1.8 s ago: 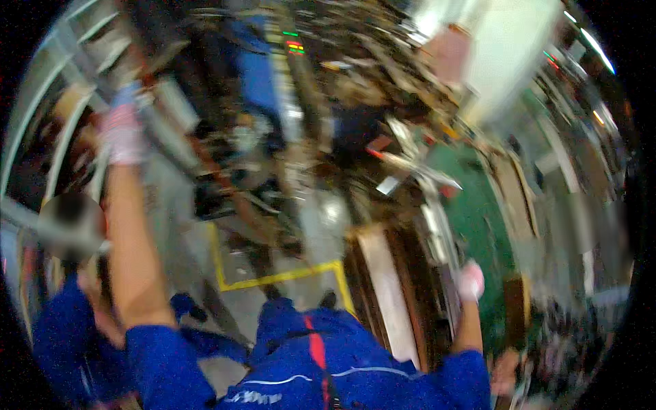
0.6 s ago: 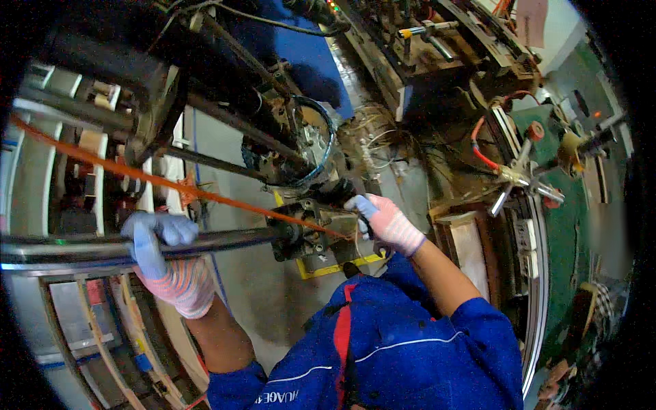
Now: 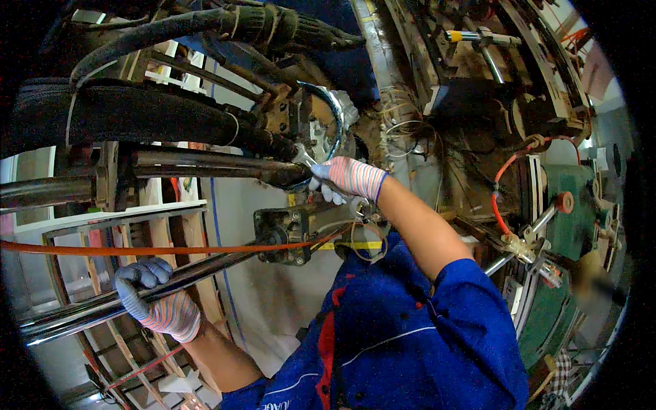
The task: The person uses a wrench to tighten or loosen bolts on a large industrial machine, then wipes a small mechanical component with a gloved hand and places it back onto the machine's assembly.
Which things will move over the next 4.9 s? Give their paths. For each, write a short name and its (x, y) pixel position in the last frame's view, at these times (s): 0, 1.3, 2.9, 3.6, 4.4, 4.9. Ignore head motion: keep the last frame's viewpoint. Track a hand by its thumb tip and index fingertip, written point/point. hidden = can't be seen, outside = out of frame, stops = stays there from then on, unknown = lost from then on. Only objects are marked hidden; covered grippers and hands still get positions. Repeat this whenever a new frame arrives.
silver open-end wrench: (328, 181) (326, 170) (323, 158) (316, 157) (311, 150) (315, 158)
left hand: (118, 285)/(137, 279) (122, 278)/(139, 274) (128, 277)/(147, 274) (131, 277)/(150, 269) (136, 274)/(153, 268) (137, 277)/(154, 268)
right hand: (311, 168)/(313, 190) (327, 172)/(336, 172) (330, 164)/(331, 153) (316, 158)/(333, 157) (312, 159)/(325, 155) (315, 166)/(326, 160)

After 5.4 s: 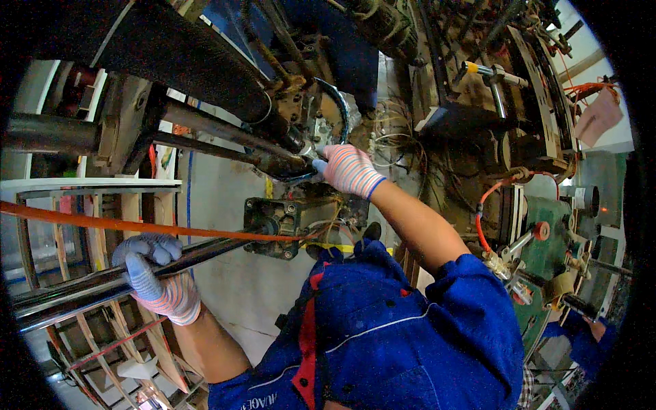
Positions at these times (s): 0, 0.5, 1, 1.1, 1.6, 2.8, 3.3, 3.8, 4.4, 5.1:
silver open-end wrench: (317, 158) (314, 163) (316, 155) (316, 152) (314, 150) (324, 167) (320, 191) (347, 109) (322, 155) (339, 156)
left hand: (130, 259)/(145, 251) (127, 261)/(146, 251) (130, 261)/(147, 254) (129, 260)/(147, 253) (134, 261)/(149, 253) (143, 258)/(153, 249) stops
right hand: (316, 163)/(329, 161) (310, 167)/(320, 165) (318, 164)/(325, 156) (318, 161)/(327, 155) (316, 159)/(324, 151) (326, 170)/(324, 168) (301, 158)/(299, 177) (347, 117)/(363, 119) (332, 163)/(332, 161) (338, 166)/(334, 150)

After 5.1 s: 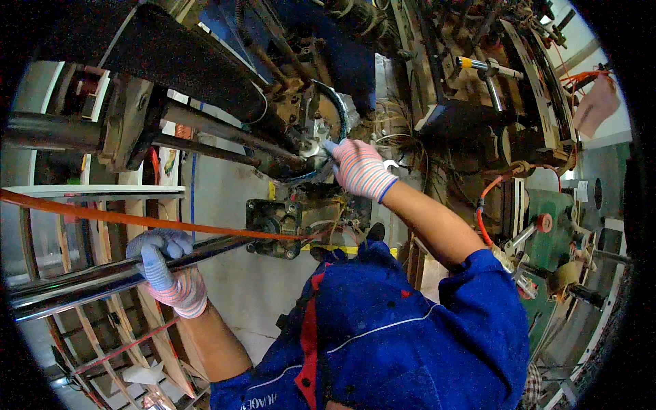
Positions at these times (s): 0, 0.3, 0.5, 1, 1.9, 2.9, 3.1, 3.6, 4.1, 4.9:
silver open-end wrench: (338, 155) (329, 153) (316, 144) (320, 155) (319, 149) (317, 159) (326, 133) (358, 98) (328, 167) (316, 113)
left hand: (147, 251)/(158, 244) (149, 250)/(158, 245) (149, 248)/(157, 242) (152, 250)/(162, 244) (154, 249)/(160, 242) (153, 256)/(163, 247) (154, 248)/(164, 240) (156, 251)/(166, 245) (160, 246)/(165, 239) (165, 239)/(169, 238)
right hand: (337, 164)/(334, 149) (332, 167)/(328, 155) (334, 162)/(328, 151) (330, 166)/(332, 160) (331, 167)/(331, 165) (321, 170)/(329, 167) (339, 135)/(336, 129) (373, 110)/(370, 104) (319, 161)/(328, 175) (327, 104)/(327, 102)

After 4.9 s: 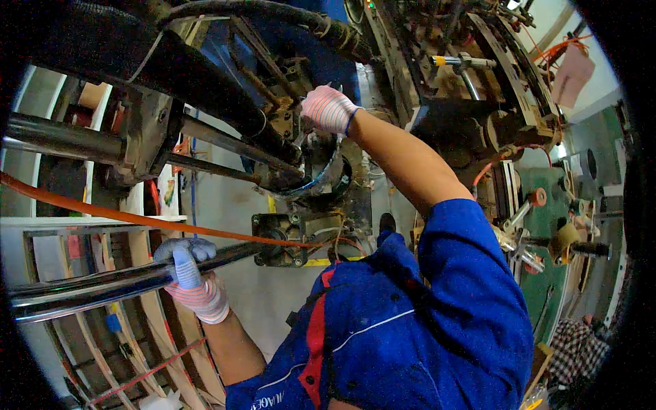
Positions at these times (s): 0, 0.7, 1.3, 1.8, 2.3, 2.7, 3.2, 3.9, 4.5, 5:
silver open-end wrench: (306, 127) (327, 176) (325, 158) (313, 133) (348, 124) (327, 174) (325, 177) (312, 134) (333, 168) (326, 178)
left hand: (179, 247)/(182, 247) (180, 250)/(184, 253) (181, 251)/(185, 254) (181, 251)/(183, 253) (186, 250)/(192, 252) (187, 248)/(191, 253) (190, 248)/(190, 251) (184, 248)/(192, 253) (184, 253)/(191, 261) (188, 253)/(194, 256)
right hand: (316, 117)/(316, 115) (334, 188)/(331, 172) (340, 176)/(336, 165) (325, 132)/(317, 132) (365, 128)/(358, 125) (325, 185)/(328, 170) (324, 186)/(332, 178) (332, 126)/(326, 126) (336, 176)/(340, 170) (323, 184)/(331, 180)

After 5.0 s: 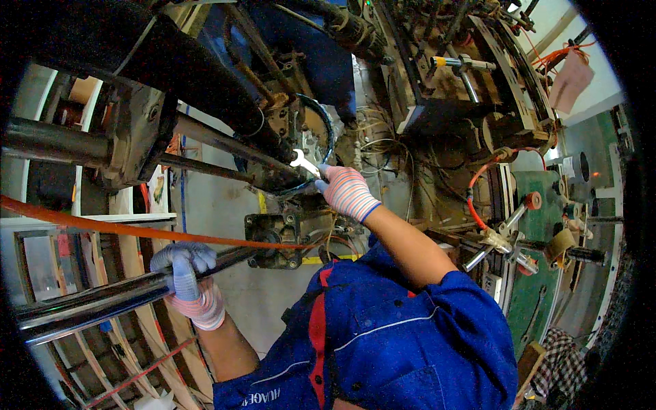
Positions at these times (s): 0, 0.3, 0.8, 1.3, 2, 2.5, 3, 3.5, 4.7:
silver open-end wrench: (321, 176) (319, 159) (337, 144) (329, 164) (317, 150) (297, 135) (312, 133) (309, 184) (332, 129)
left hand: (180, 259)/(186, 261) (178, 259)/(186, 263) (178, 256)/(186, 262) (178, 260)/(187, 262) (181, 259)/(187, 258) (287, 277)/(221, 253) (265, 180)/(255, 159) (267, 154)/(248, 164) (288, 291)/(269, 270)
right hand: (318, 183)/(326, 179) (328, 167)/(326, 161) (345, 151)/(337, 143) (333, 177)/(328, 152) (320, 158)/(318, 154) (292, 124)/(286, 114) (323, 124)/(329, 120) (318, 197)/(322, 198) (351, 130)/(346, 125)

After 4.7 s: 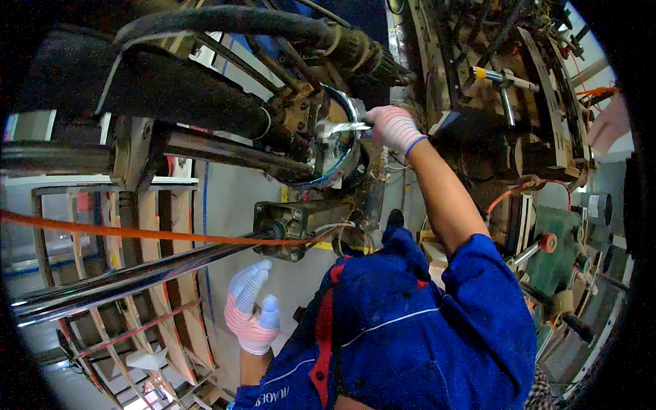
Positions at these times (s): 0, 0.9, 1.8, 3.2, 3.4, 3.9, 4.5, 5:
silver open-end wrench: (359, 126) (257, 284) (272, 281) (280, 290) (280, 290) (282, 295) (289, 296) (291, 298)
left hand: (276, 293)/(263, 269) (244, 274)/(261, 272) (266, 269)/(278, 267) (274, 277)/(286, 278) (272, 277)/(285, 279) (273, 287)/(285, 282) (278, 290)/(295, 284) (279, 292)/(295, 283)
right hand: (377, 131)/(374, 125) (318, 156)/(328, 145) (323, 152)/(328, 138) (317, 158)/(320, 141) (319, 155)/(319, 143) (318, 159)/(325, 144) (316, 160)/(315, 139) (314, 160)/(317, 141)

